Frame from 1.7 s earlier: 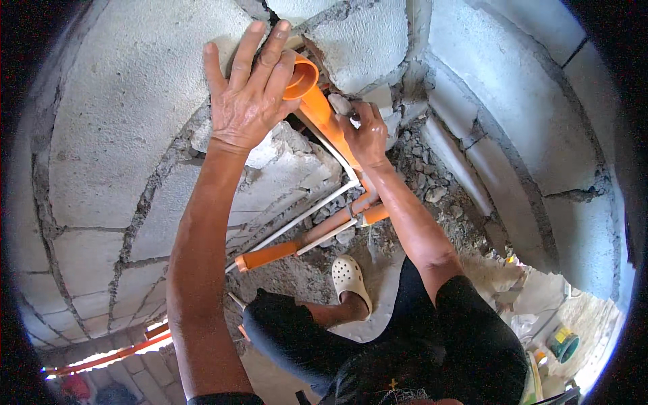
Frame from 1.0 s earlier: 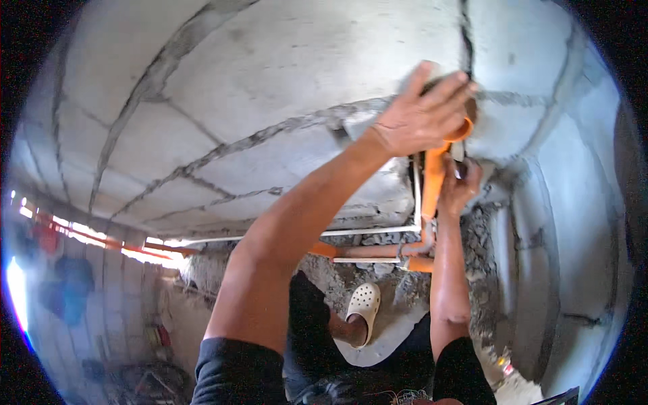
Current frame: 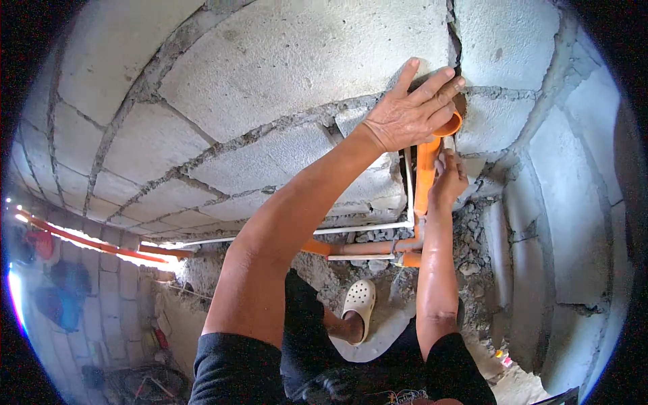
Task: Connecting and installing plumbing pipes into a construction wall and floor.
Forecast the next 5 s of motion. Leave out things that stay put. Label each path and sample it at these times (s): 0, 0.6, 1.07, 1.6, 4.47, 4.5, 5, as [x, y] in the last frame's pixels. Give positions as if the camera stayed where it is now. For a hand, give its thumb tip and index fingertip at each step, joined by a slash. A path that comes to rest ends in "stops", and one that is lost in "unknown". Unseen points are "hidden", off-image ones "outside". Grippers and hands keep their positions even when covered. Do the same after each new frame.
small grey stone: hidden hidden hidden hidden [479, 230] [477, 229] [438, 179]
left hand: [427, 128]/[444, 103] [423, 130]/[441, 105] [426, 130]/[440, 103] [419, 129]/[445, 98] [445, 126]/[456, 106] [442, 124]/[454, 106] [428, 123]/[449, 102]
right hand: [450, 151]/[448, 150] [448, 149]/[443, 149] [445, 148]/[439, 148] [433, 137]/[424, 144] [478, 234]/[485, 234] [473, 231]/[480, 230] [444, 180]/[443, 179]

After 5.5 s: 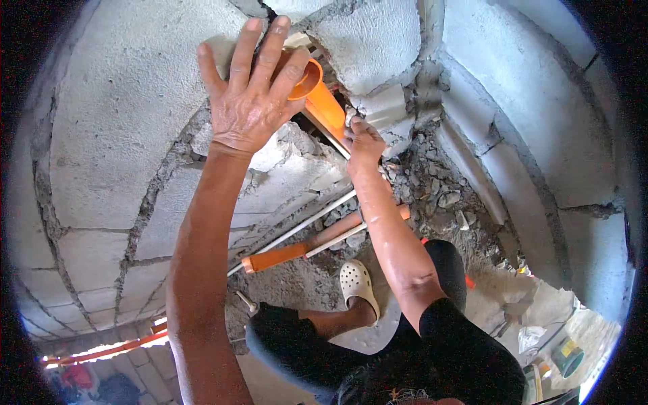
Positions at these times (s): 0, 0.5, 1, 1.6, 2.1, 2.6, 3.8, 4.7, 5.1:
small grey stone: [351, 114] [349, 117] [347, 111] [351, 116] [356, 124] [357, 128] [347, 109] [347, 106] [356, 115]
left hand: [295, 97]/[303, 56] [299, 99]/[301, 55] [297, 100]/[304, 58] [300, 104]/[307, 58] [303, 99]/[306, 47] [300, 95]/[300, 49] [312, 90]/[301, 44] [303, 73]/[304, 36] [302, 73]/[309, 33]
right hand: [354, 120]/[354, 123] [349, 123]/[354, 121] [352, 124]/[356, 117] [354, 118]/[355, 115] [356, 127]/[362, 122] [360, 130]/[365, 124] [354, 105]/[356, 118] [354, 108]/[355, 115] [362, 113]/[358, 115]

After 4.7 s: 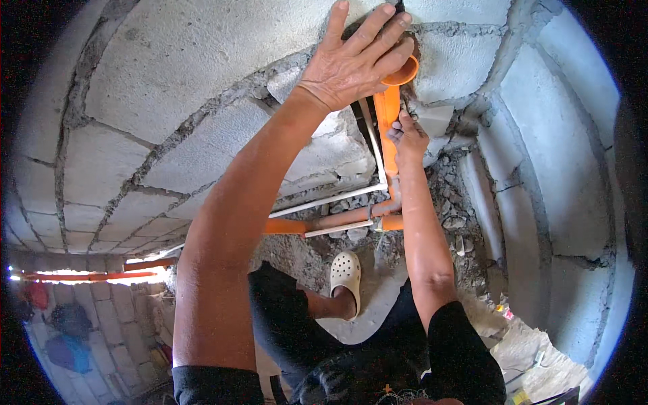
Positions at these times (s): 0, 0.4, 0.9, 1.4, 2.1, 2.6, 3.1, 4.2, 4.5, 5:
thin white pipe with elbow: [377, 152] [377, 152] [377, 152] [377, 152] [377, 152] [377, 152] [377, 152] [382, 164] [380, 160] [375, 160]
left hand: [392, 66]/[410, 38] [391, 65]/[417, 38] [373, 85]/[396, 49] [370, 83]/[390, 49] [388, 70]/[396, 46] [385, 52]/[405, 32] [371, 82]/[393, 43] [366, 107]/[375, 112] [352, 96]/[370, 94] [336, 89]/[348, 83]
right hand: [404, 113]/[402, 120] [408, 120]/[404, 121] [403, 116]/[398, 123] [399, 109]/[395, 123] [401, 121]/[396, 127] [420, 156]/[417, 160] [426, 183]/[425, 188] [445, 194]/[444, 202] [441, 199]/[441, 207] [439, 203]/[439, 207]

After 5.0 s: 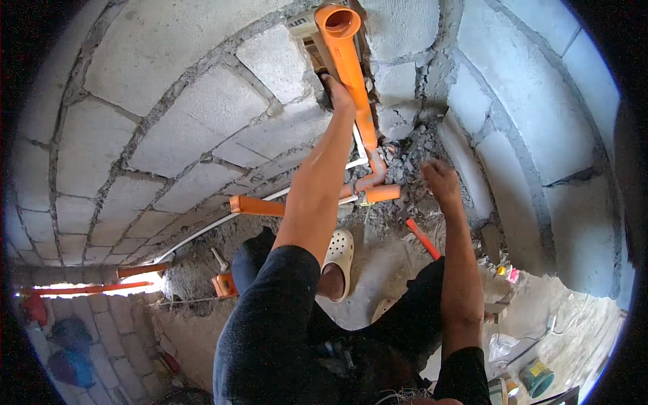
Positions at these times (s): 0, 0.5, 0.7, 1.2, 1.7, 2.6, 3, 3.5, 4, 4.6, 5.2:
thin white pipe with elbow: [357, 137] [355, 116] [356, 118] [349, 114] [352, 116] [351, 115] [346, 121] stops
left hand: [313, 72]/[325, 67] [341, 93]/[347, 91] [358, 104]/[353, 102] [353, 106]/[340, 105] [354, 107]/[340, 107] [353, 105]/[339, 107] [347, 110]/[336, 114] [344, 108]/[334, 110] [345, 114]/[334, 114] stops

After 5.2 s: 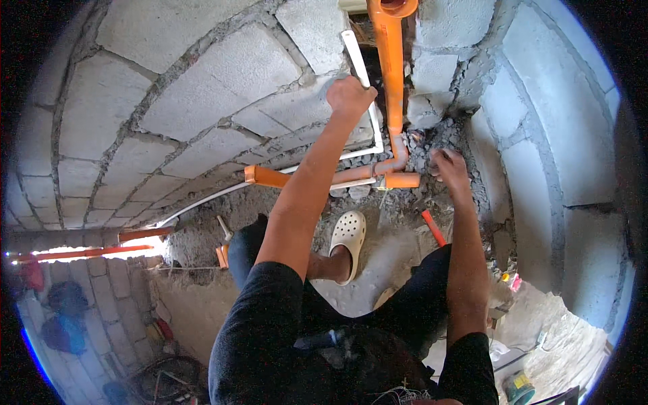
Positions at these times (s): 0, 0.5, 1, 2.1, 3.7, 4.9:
thin white pipe with elbow: [369, 98] [364, 101] [419, 127] [374, 107] [449, 234] [449, 234]
long dark rod: hidden hidden [527, 361] hidden hidden [504, 359]
left hand: [371, 94]/[356, 94] [370, 94]/[354, 94] [356, 87]/[340, 95] [366, 90]/[353, 93] [333, 211]/[334, 209] unknown
right hand: [433, 152]/[432, 159] [427, 152]/[427, 159] [411, 152]/[414, 155] [429, 151]/[429, 156] [491, 181]/[489, 175] [462, 369]/[463, 372]

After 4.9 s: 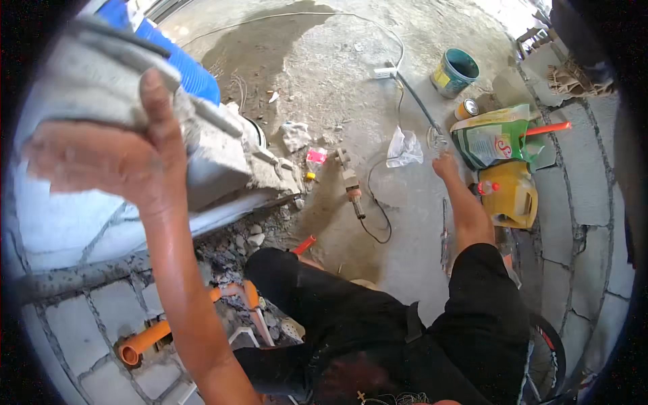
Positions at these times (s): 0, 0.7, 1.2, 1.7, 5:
long dark rod: [420, 105] [417, 107] [443, 147] [445, 158] hidden
left hand: [158, 78]/[50, 126] [122, 182]/[94, 168] [135, 180]/[113, 172] [128, 114]/[111, 113] unknown
right hand: [437, 160]/[441, 155] [433, 140]/[436, 138] [461, 189]/[464, 186] [400, 159]/[403, 165] [456, 151]/[453, 147]

